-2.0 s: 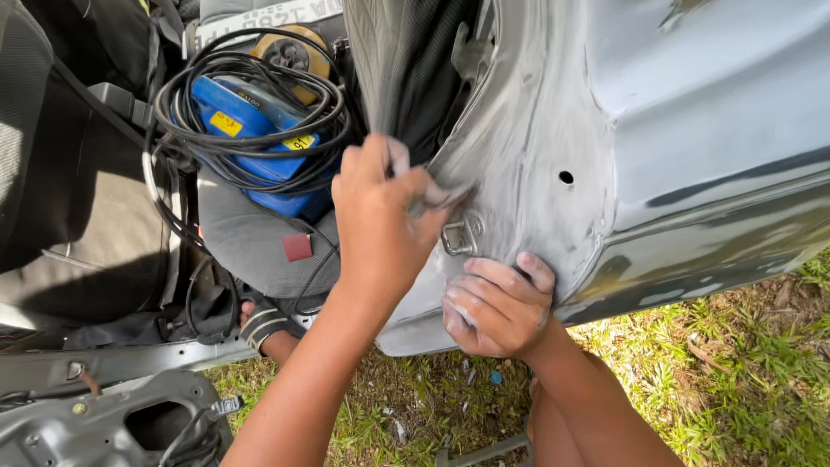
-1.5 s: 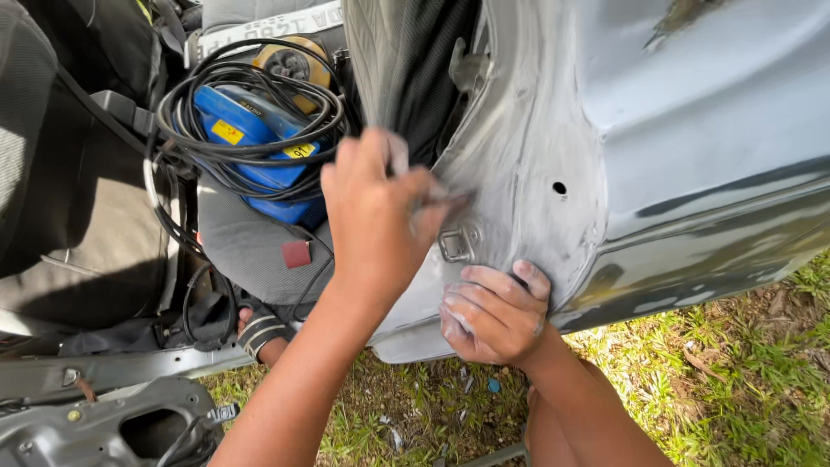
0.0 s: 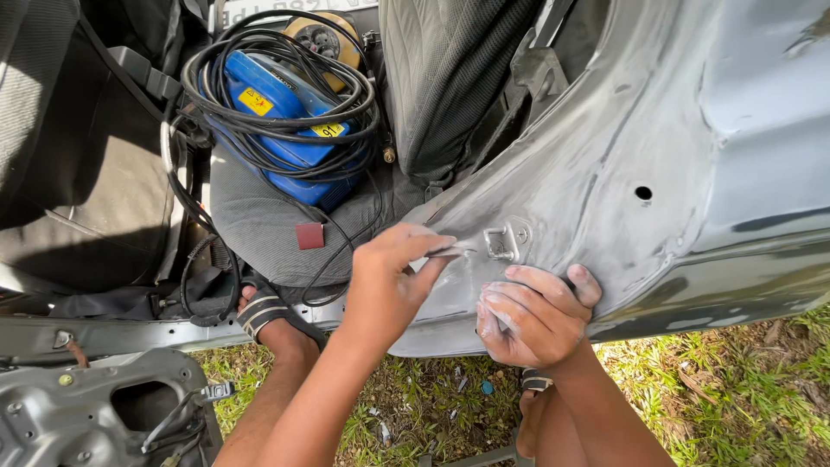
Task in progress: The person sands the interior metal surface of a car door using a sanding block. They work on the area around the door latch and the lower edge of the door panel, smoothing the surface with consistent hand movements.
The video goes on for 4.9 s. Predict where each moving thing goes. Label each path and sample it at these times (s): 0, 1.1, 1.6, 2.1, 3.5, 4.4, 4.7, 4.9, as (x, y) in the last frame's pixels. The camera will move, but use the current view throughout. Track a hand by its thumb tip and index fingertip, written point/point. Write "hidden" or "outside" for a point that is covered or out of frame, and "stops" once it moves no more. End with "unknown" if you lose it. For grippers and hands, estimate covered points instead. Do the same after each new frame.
folded piece of sandpaper: (447, 252) (458, 228) (469, 225) (470, 229) (476, 241) (457, 246) (453, 240) (457, 233)
left hand: (454, 254)/(457, 241) (468, 225)/(459, 230) (468, 230)/(468, 225) (465, 233)/(462, 232) (477, 238)/(478, 238) (466, 248)/(461, 223) (452, 238)/(471, 217) (471, 235)/(463, 211)

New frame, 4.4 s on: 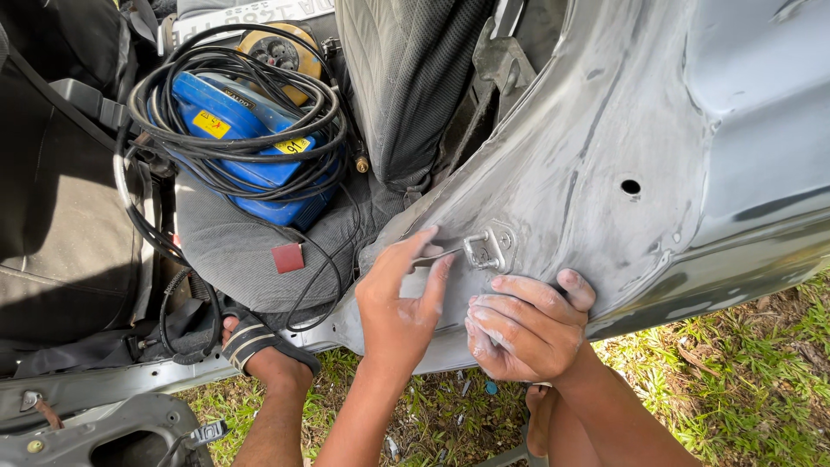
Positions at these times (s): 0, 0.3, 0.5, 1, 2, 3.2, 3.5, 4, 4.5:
folded piece of sandpaper: (436, 257) (430, 250) (434, 243) (456, 219) (458, 225) (463, 221) (458, 227) (464, 220) (460, 220)
left hand: (446, 258)/(437, 231) (430, 248)/(447, 224) (449, 243)/(438, 218) (466, 216)/(454, 211) (468, 216)/(453, 235) (461, 214)/(456, 237) (467, 215)/(455, 238) (469, 212)/(457, 232) (474, 212)/(453, 231)

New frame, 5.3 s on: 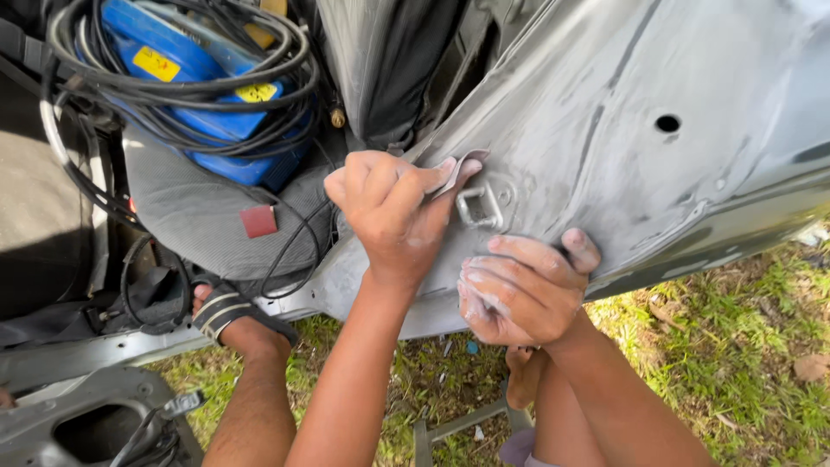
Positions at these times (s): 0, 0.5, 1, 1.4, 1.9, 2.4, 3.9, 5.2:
folded piece of sandpaper: (459, 169) (455, 174) (455, 175) (442, 190) (445, 195) (439, 181) (424, 214) (459, 189)
left hand: (468, 154)/(448, 180) (471, 163)/(445, 185) (465, 164)/(446, 184) (445, 169)/(436, 198) (447, 183)/(443, 201) (448, 163)/(436, 186) (435, 196)/(416, 220) (474, 183)/(428, 201)

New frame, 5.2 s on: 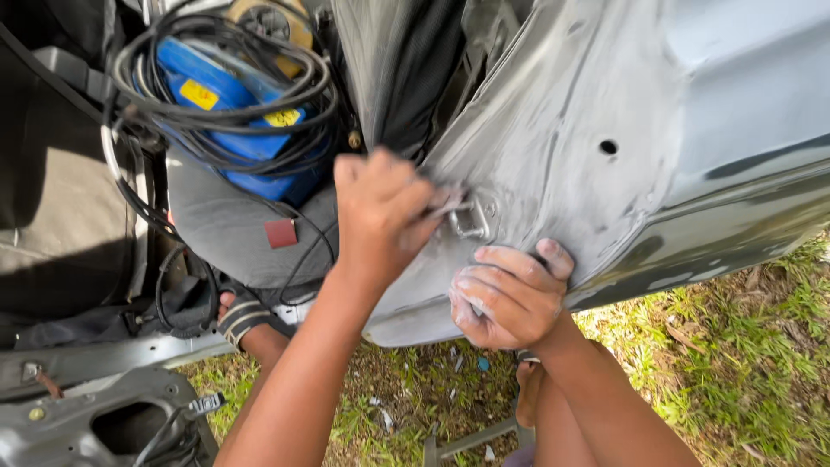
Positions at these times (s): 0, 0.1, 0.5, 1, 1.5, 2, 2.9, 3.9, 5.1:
folded piece of sandpaper: (447, 201) (444, 198) (444, 198) (459, 162) (440, 207) (366, 251) (355, 380) (396, 290) (419, 241)
left hand: (459, 196)/(421, 212) (456, 189)/(430, 202) (455, 196)/(433, 197) (470, 149)/(442, 169) (441, 190)/(426, 210) (381, 246)/(361, 252) (355, 380)/(357, 378) (405, 286)/(400, 276) (430, 233)/(429, 229)
right hand: (458, 294)/(459, 290) (458, 293)/(459, 291) (455, 293)/(461, 291) (454, 296)/(457, 285) (452, 290)/(459, 282) (445, 296)/(458, 287) (406, 351)/(399, 337) (381, 244)/(403, 223) (406, 135)/(456, 135)

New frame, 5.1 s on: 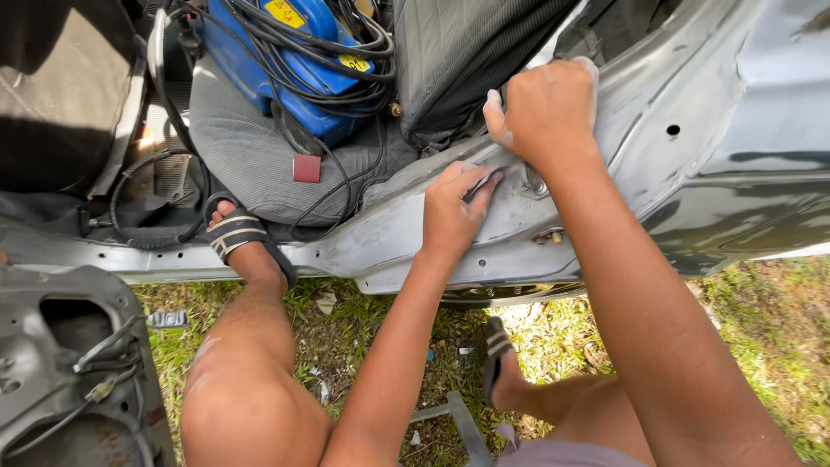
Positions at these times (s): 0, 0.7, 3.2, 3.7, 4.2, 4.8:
folded piece of sandpaper: (484, 183) (492, 174) (420, 187) (451, 181) (481, 180) (474, 182)
left hand: (496, 178)/(497, 174) (506, 173)/(499, 165) (430, 185)/(429, 179) (461, 176)/(452, 181) (473, 183)/(478, 181) (479, 183)/(472, 182)

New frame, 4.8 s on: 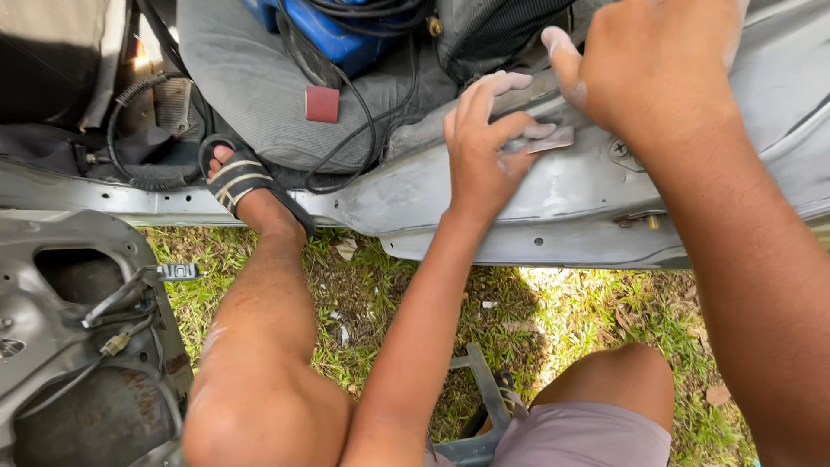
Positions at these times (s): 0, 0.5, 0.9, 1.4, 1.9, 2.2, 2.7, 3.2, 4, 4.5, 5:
folded piece of sandpaper: (547, 139) (550, 144) (472, 149) (498, 149) (504, 143) (484, 147) (475, 148) (511, 147) (435, 150) (428, 152) (444, 147)
left hand: (552, 141)/(544, 140) (566, 141)/(546, 140) (491, 144)/(475, 148) (516, 145)/(501, 150) (521, 140)/(508, 142) (515, 141)/(500, 143) (496, 141)/(481, 145) (526, 140)/(511, 143) (458, 143)/(440, 152) (452, 147)/(456, 137) (460, 146)/(454, 141)
right hand: (553, 34)/(627, 51) (563, 36)/(610, 43) unknown

